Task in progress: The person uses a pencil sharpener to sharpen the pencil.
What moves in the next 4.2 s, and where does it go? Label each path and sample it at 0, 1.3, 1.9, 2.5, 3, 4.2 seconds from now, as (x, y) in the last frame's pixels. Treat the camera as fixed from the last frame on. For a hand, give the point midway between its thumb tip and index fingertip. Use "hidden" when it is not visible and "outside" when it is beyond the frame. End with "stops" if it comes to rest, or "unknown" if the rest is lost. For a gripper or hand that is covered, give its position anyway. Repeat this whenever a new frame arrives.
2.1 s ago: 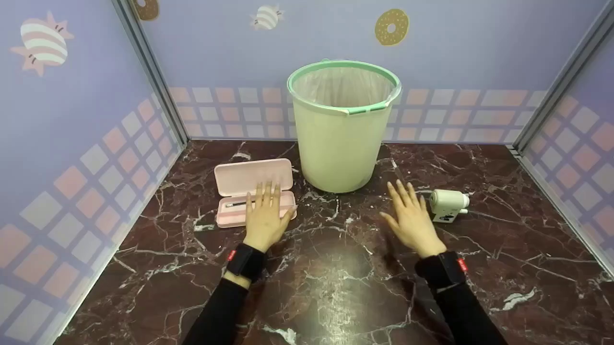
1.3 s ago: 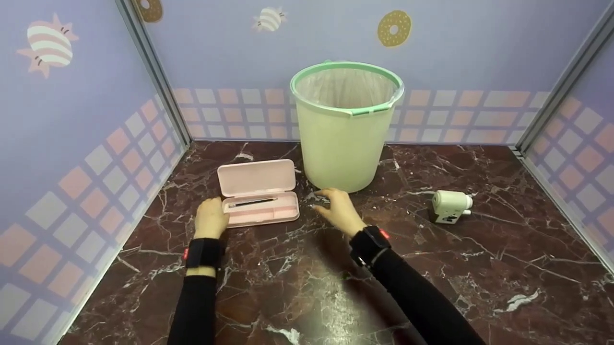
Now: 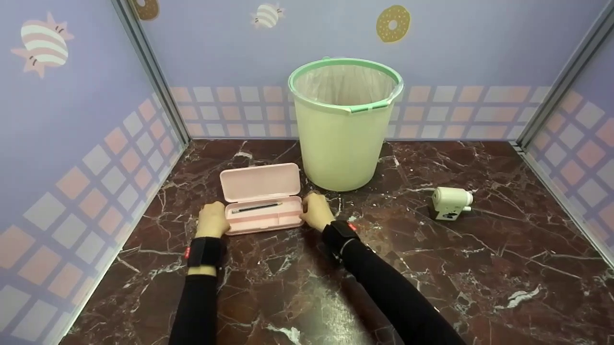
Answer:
pink pencil case: (262, 199) (304, 208) (324, 208) (331, 209) stops
dark pencil: (257, 207) (297, 216) (316, 216) (322, 216) stops
left hand: (220, 216) (263, 223) (284, 227) (290, 227) (289, 224) (312, 211)
right hand: (299, 210) (340, 226) (360, 226) (367, 226) stops

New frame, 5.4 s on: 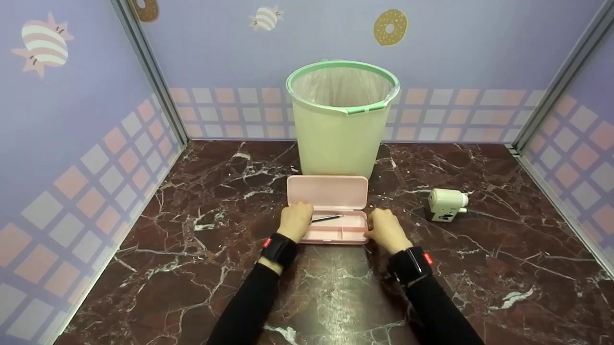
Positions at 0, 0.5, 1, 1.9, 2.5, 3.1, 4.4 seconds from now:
dark pencil: (321, 219) (322, 208) (323, 203) (324, 205) (323, 207) (324, 208) (347, 217)
pale green hand-crank pencil sharpener: (445, 204) (445, 204) (445, 204) (444, 204) (444, 204) (444, 206) (416, 221)
left hand: (304, 213) (304, 205) (310, 201) (311, 204) (310, 205) (310, 207) (332, 215)
right hand: (365, 226) (364, 227) (370, 215) (434, 194) (438, 196) (438, 197) (411, 211)

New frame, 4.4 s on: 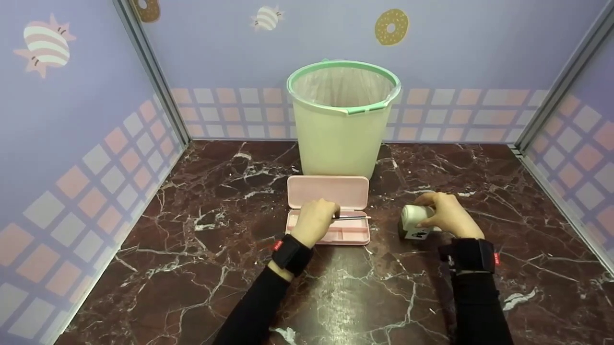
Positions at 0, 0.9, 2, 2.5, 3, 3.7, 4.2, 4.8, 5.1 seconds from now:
dark pencil: (347, 218) (375, 219) (380, 217) (387, 216) (386, 215) (384, 212) (373, 211) stops
left hand: (332, 215) (358, 214) (362, 214) (371, 213) (369, 212) (381, 209) (409, 208) stops
right hand: (412, 212) (407, 217) (407, 217) (408, 217) (405, 215) (399, 211) (417, 218) (424, 227) (424, 231)

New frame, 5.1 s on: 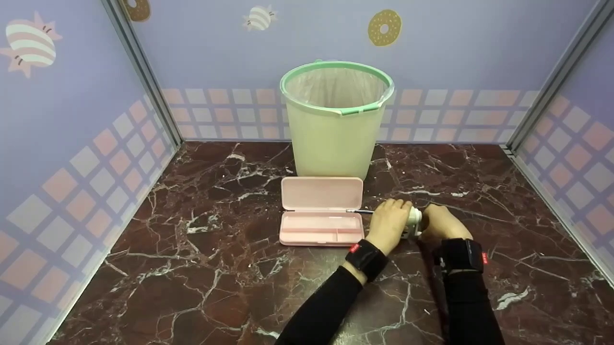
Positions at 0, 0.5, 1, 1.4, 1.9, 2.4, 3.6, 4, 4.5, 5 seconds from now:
right hand: (418, 231) (424, 235) (426, 230) (426, 222) (426, 205) (420, 196) (416, 224) (421, 233) (424, 234) (425, 225)

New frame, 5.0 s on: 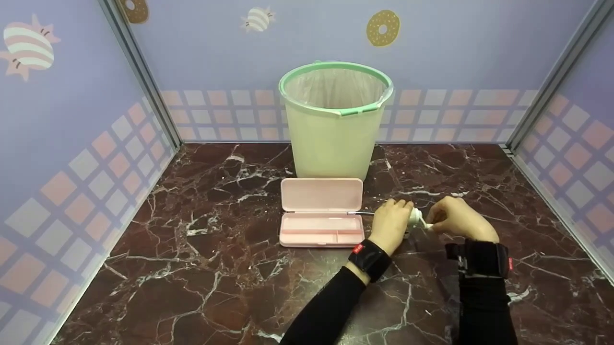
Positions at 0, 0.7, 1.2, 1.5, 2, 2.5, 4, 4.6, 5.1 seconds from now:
right hand: (425, 225) (424, 213) (423, 199) (421, 194) (416, 197) (413, 215) (425, 233) (425, 231) (423, 227)

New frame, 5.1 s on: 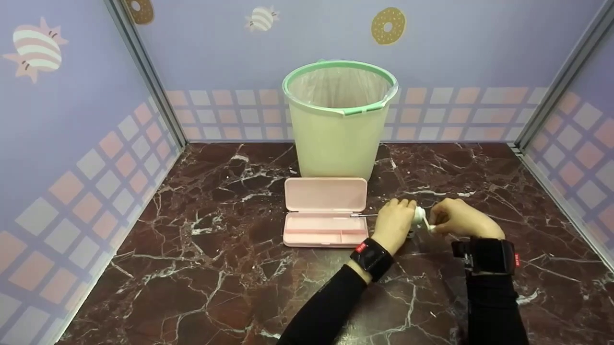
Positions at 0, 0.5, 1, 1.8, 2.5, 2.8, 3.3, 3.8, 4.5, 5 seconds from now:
right hand: (428, 228) (430, 223) (428, 211) (426, 195) (425, 195) (425, 194) (421, 194) (419, 209) (421, 229) (428, 235)

